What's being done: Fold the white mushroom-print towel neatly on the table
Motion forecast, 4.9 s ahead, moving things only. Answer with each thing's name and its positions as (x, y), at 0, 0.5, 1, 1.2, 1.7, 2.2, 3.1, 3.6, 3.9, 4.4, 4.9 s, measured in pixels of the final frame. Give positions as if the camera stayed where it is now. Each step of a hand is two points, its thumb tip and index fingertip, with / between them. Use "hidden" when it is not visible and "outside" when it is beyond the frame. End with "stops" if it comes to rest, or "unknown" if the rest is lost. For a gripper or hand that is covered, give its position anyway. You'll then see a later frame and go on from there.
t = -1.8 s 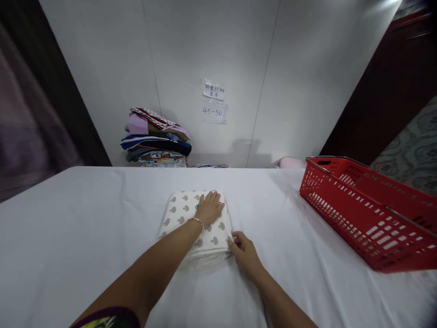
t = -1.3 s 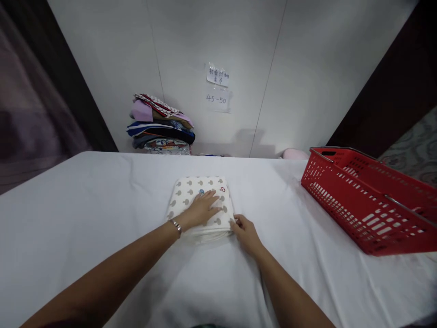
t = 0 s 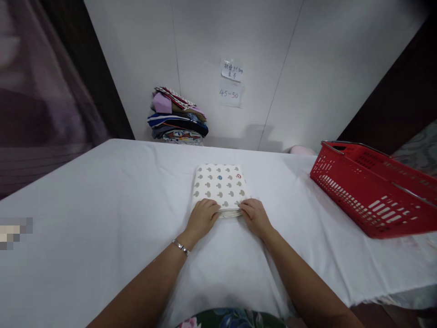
white mushroom-print towel: (220, 187) (220, 188) (220, 187) (220, 187) (222, 188) (222, 188) (220, 190) (221, 199) stops
left hand: (219, 212)/(222, 211) (216, 211)/(220, 207) (214, 210)/(217, 206) (215, 210)/(217, 206) (203, 197)/(196, 190) (205, 199)/(196, 190) (201, 195)/(189, 189) (205, 207)/(191, 198) (203, 196)/(188, 191) (203, 199)/(191, 192) (203, 196)/(191, 190)
right hand: (243, 210)/(237, 207) (245, 210)/(237, 203) (248, 208)/(239, 202) (251, 210)/(243, 199) (258, 200)/(255, 199) (252, 201)/(253, 200) (243, 192)/(246, 197) (244, 193)/(247, 197) (240, 182)/(242, 187) (224, 185)/(226, 170) (226, 186)/(228, 176)

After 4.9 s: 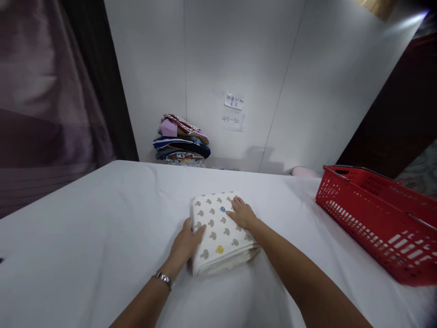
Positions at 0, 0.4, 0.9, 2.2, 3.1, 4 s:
white mushroom-print towel: (222, 230) (221, 230) (221, 229) (217, 232) (214, 233) (213, 236)
left hand: (203, 225)/(190, 217) (204, 203)/(193, 203) (202, 204)/(195, 197) unknown
right hand: (228, 212)/(230, 201) (225, 207)/(229, 198) (225, 208)/(229, 199) (241, 250)/(248, 227) (253, 236)/(250, 226) (240, 255)/(232, 250)

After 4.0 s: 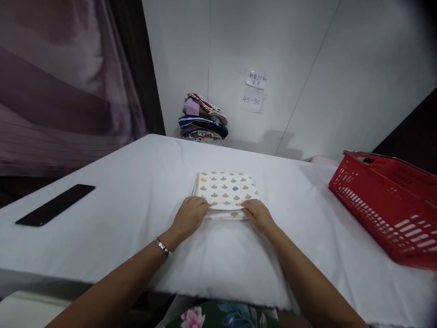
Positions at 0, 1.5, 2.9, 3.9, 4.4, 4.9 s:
left hand: (208, 210)/(212, 209) (199, 215)/(207, 211) (205, 217)/(211, 209) (226, 208)/(226, 197) (222, 211)/(223, 198) (222, 188)/(217, 180)
right hand: (245, 210)/(239, 206) (246, 215)/(239, 207) (243, 214)/(236, 207) (245, 216)/(234, 209) (236, 195)/(235, 183) (238, 195)/(240, 185)

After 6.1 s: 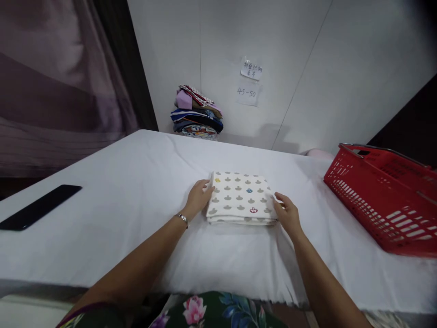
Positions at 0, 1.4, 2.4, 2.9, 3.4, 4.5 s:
left hand: (213, 188)/(211, 182) (207, 215)/(217, 212) (226, 218)/(234, 210) (227, 218)/(234, 209) (226, 217)/(233, 209) (226, 186)/(225, 178)
right hand: (272, 201)/(273, 194) (240, 220)/(235, 213) (272, 221)/(269, 211) (278, 216)/(277, 210) (272, 209)/(269, 202) (234, 191)/(235, 181)

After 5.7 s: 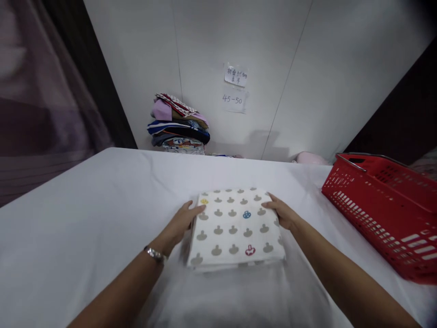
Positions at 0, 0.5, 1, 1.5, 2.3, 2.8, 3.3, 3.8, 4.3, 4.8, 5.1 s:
white mushroom-print towel: (235, 227) (232, 197) (229, 232) stops
left hand: (204, 202)/(193, 199) (198, 213)/(199, 195) (189, 231)/(201, 226) (213, 239)/(215, 227) (198, 198)/(196, 202) (202, 197)/(198, 203) (196, 199)/(196, 206) (201, 198)/(198, 206) (209, 199)/(210, 198) (206, 197)/(208, 199) (212, 197)/(210, 199)
right hand: (263, 204)/(259, 192) (270, 210)/(274, 187) (271, 230)/(261, 223) (234, 238)/(233, 220) (250, 195)/(250, 198) (248, 194)/(250, 197) (250, 194)/(251, 198) (244, 196)/(241, 192) (241, 197)/(238, 197) (240, 194)/(237, 195) (238, 194)/(235, 193)

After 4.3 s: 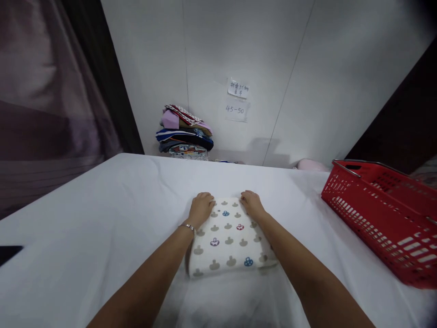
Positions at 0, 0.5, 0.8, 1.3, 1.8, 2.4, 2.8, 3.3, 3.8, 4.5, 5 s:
white mushroom-print towel: (229, 235) (230, 235) (230, 235) (230, 235) (230, 235) (228, 240) (229, 240) (229, 183) (225, 216) stops
left hand: (213, 202)/(214, 200) (210, 199)/(211, 202) (216, 199)/(214, 201) (214, 198)/(211, 204) (214, 200)/(211, 203) (213, 207)/(211, 206) (212, 208)/(212, 206) (209, 182)/(214, 165) (204, 249)/(213, 238) (217, 238)/(217, 238) (217, 251)/(217, 242)
right hand: (243, 200)/(240, 200) (242, 197)/(239, 199) (240, 197)/(237, 196) (239, 197)/(238, 199) (240, 199)/(239, 199) (243, 209)/(240, 201) (245, 209)/(242, 204) (258, 183)/(251, 171) (256, 244)/(243, 233) (256, 234)/(250, 230) (256, 247)/(251, 241)

